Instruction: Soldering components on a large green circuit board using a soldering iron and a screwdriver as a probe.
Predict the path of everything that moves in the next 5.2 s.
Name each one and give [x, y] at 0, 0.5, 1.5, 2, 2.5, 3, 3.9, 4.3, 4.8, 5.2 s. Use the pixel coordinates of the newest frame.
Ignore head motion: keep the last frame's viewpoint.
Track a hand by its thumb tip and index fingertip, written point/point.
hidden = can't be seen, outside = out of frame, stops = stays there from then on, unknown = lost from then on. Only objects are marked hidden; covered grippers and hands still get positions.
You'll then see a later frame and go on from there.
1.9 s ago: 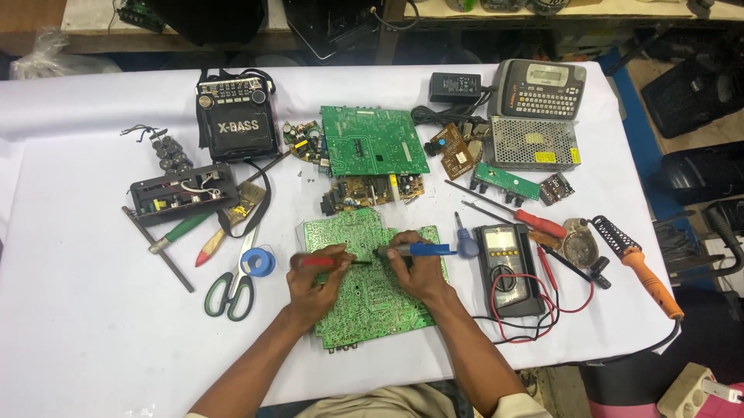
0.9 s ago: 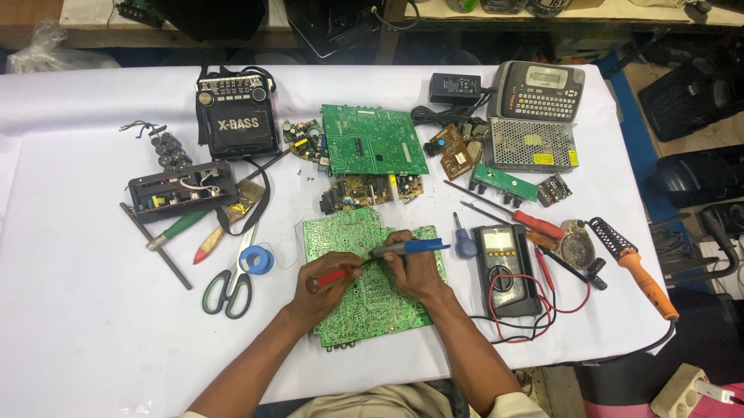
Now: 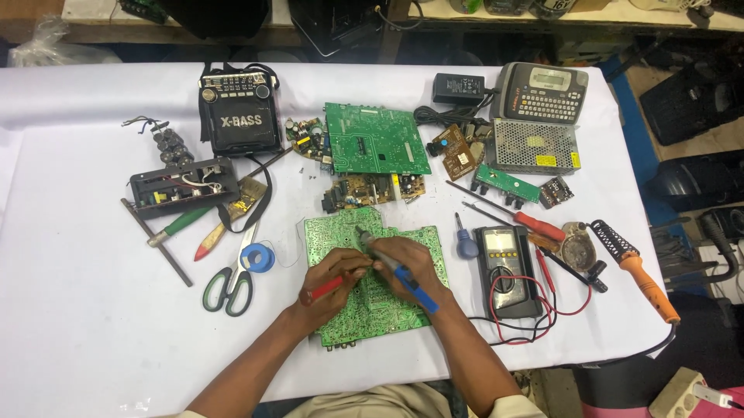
red-handled screwdriver with black shaft: [335, 283] [321, 236] [324, 283] [326, 288] stops
blue and grey pen-shaped tool: [399, 271] [396, 269] [416, 254] [416, 256] stops
left hand: [362, 266]/[371, 264] [347, 268]/[323, 218] [341, 285]/[334, 270] [343, 287]/[333, 272] [344, 284]/[335, 269] [348, 284]/[343, 269] [350, 284]/[334, 269] [345, 286]/[333, 270] stops
right hand: [372, 262]/[368, 250] [384, 269]/[370, 250] [391, 252]/[391, 247] [391, 252]/[391, 250] [391, 252]/[393, 249] [390, 253]/[393, 248] stops

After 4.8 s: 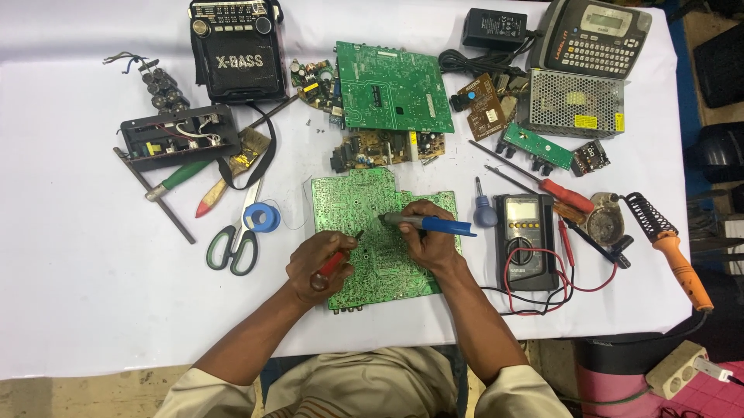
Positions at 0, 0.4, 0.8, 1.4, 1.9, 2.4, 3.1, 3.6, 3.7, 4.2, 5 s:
red-handled screwdriver with black shaft: [338, 257] [340, 255] [331, 251] [338, 262] [340, 263] [344, 262] [344, 263] [347, 260] [346, 260] [343, 249] [343, 242]
left hand: [354, 260]/[339, 237] [356, 260]/[343, 235] [347, 260]/[344, 236] [354, 274]/[345, 247] [359, 274]/[350, 250] [361, 268]/[350, 248] [363, 269]/[351, 250] [365, 267]/[356, 247] [364, 267]/[354, 245] [360, 255]/[349, 231] [356, 246]/[351, 229]

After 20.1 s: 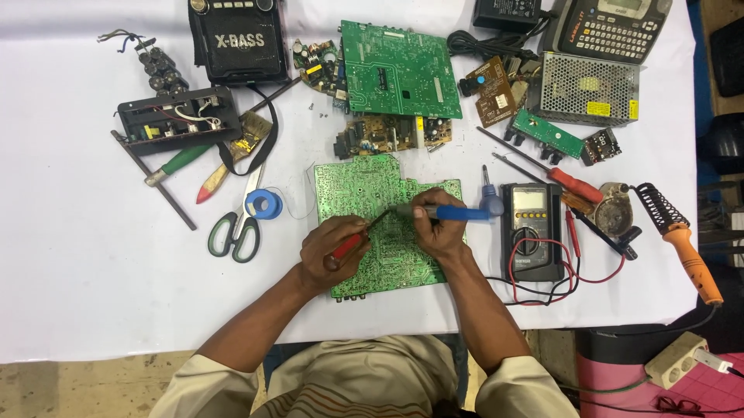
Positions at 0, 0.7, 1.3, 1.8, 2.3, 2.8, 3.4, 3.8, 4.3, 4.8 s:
red-handled screwdriver with black shaft: [356, 238] [352, 237] [350, 236] [351, 240] [348, 237] [351, 245] [350, 240] [353, 242] [349, 240] [336, 222]
left hand: [371, 239]/[363, 225] [366, 237]/[358, 223] [363, 237]/[354, 225] [365, 241]/[357, 228] [363, 240]/[354, 227] [365, 246]/[357, 232] [364, 240]/[357, 228] [367, 243]/[360, 230] [363, 240]/[356, 228] [348, 223]/[340, 212]
right hand: [414, 206]/[413, 207] [417, 201]/[415, 203] [420, 202]/[420, 205] [413, 207]/[415, 212] [409, 211]/[412, 211] [405, 212]/[411, 207] [409, 207]/[413, 201] [404, 208]/[409, 201] [405, 203]/[405, 194] [399, 198]/[408, 192]

